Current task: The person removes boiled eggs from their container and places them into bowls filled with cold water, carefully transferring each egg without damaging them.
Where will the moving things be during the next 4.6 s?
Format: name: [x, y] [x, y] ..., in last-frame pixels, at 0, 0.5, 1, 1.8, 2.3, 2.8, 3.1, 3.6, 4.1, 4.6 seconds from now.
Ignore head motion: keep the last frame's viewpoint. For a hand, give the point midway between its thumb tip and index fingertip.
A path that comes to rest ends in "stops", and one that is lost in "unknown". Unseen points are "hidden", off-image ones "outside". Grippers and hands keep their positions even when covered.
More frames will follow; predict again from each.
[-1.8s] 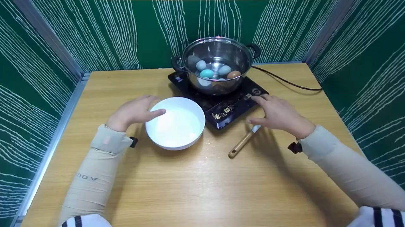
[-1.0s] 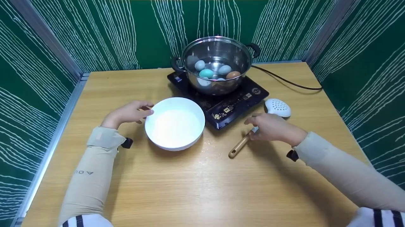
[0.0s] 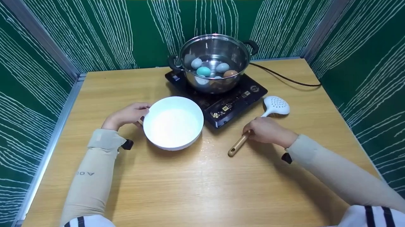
white slotted spoon with wooden handle: [261, 120] [262, 119] [267, 115] [274, 106] [281, 90] [286, 77] [289, 72] [280, 65] [265, 68] [258, 63]
right hand: [255, 135] [255, 131] [258, 122] [277, 108] [281, 97] [284, 90] [287, 86] [286, 82] [278, 93] [274, 85]

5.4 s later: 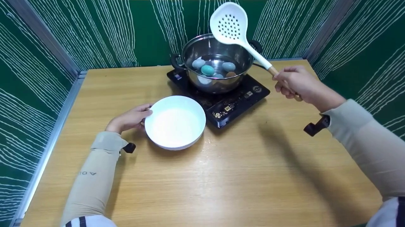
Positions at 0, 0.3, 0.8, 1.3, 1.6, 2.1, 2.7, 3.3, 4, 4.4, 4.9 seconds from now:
white slotted spoon with wooden handle: [254, 54] [250, 49] [241, 58] [246, 49] [248, 50] [245, 56] [233, 65] [228, 70] [229, 67] [232, 63] [235, 63]
turquoise egg: [208, 70] [208, 70] [208, 70] [208, 70] [208, 70] [208, 70] [203, 74] [197, 71] [196, 58] [198, 53] [199, 55]
right hand: [281, 77] [279, 71] [275, 69] [280, 56] [280, 53] [275, 58] [265, 64] [260, 68] [259, 68] [263, 65] [269, 65]

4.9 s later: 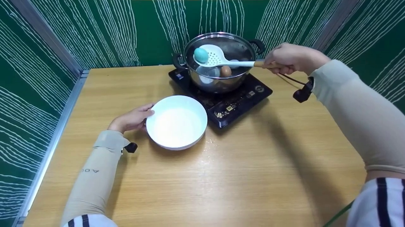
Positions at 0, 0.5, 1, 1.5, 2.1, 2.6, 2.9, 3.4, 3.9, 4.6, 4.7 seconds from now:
white slotted spoon with wooden handle: [237, 63] [239, 61] [240, 61] [236, 67] [226, 82] [222, 97] [220, 105] [220, 114] [218, 115] stops
turquoise egg: [201, 55] [201, 52] [200, 53] [192, 61] [181, 79] [178, 99] [177, 111] [176, 121] [176, 127] [177, 135] [178, 136]
right hand: [271, 65] [276, 60] [279, 59] [276, 66] [268, 79] [263, 91] [259, 100] [257, 109] [254, 110] stops

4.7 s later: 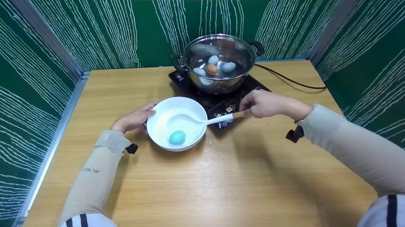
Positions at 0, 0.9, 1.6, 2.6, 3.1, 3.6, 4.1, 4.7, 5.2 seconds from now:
white slotted spoon with wooden handle: [216, 120] [216, 121] [214, 111] [219, 85] [231, 66] [243, 51] [247, 48] [251, 46] [252, 50]
right hand: [252, 114] [251, 117] [250, 110] [257, 92] [267, 75] [277, 59] [279, 54] [283, 52] [285, 54]

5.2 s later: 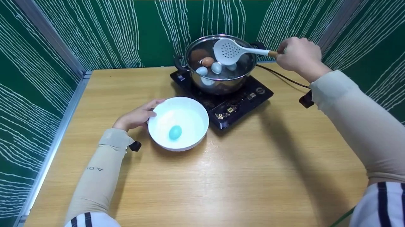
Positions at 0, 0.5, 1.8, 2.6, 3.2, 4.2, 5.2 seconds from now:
white slotted spoon with wooden handle: [254, 51] [250, 57] [235, 74] [239, 66] [243, 65] [240, 67] [229, 94]
pale gray-blue egg: [216, 67] [216, 67] hidden [204, 61] [207, 59] [199, 62] [189, 96]
right hand: [287, 55] [280, 61] [269, 69] [273, 67] [278, 64] [279, 65] [269, 90]

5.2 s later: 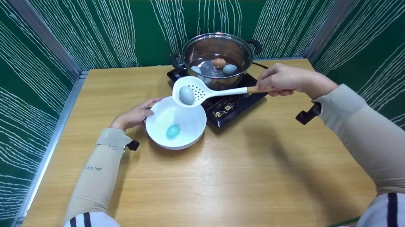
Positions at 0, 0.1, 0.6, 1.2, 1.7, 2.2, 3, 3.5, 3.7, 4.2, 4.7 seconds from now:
white slotted spoon with wooden handle: [226, 92] [225, 95] [222, 106] [219, 116] [216, 118] [216, 110] [217, 88] [225, 72] [228, 66] [238, 57] [245, 53]
pale gray-blue egg: [187, 95] [187, 98] [182, 116] [181, 131] [181, 139] [183, 132] stops
right hand: [265, 88] [265, 90] [260, 103] [254, 110] [251, 111] [250, 108] [256, 90] [264, 78] [266, 73] [273, 65] [278, 60]

